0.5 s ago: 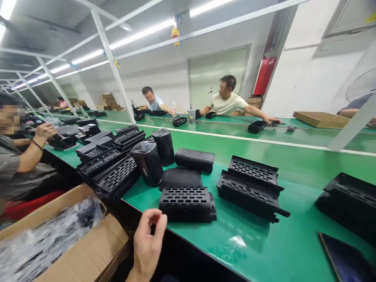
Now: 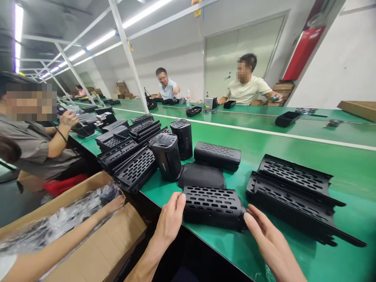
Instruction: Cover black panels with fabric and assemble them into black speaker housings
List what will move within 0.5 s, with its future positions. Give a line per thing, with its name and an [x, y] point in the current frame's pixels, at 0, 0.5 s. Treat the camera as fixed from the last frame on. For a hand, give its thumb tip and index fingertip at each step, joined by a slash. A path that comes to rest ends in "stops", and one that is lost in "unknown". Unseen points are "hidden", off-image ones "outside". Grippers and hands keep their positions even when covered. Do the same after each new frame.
black perforated speaker housing: [213, 207] [246, 220]
left hand: [182, 194]/[186, 206] [203, 216]/[200, 182]
right hand: [246, 213]/[248, 204] [301, 265]/[309, 217]

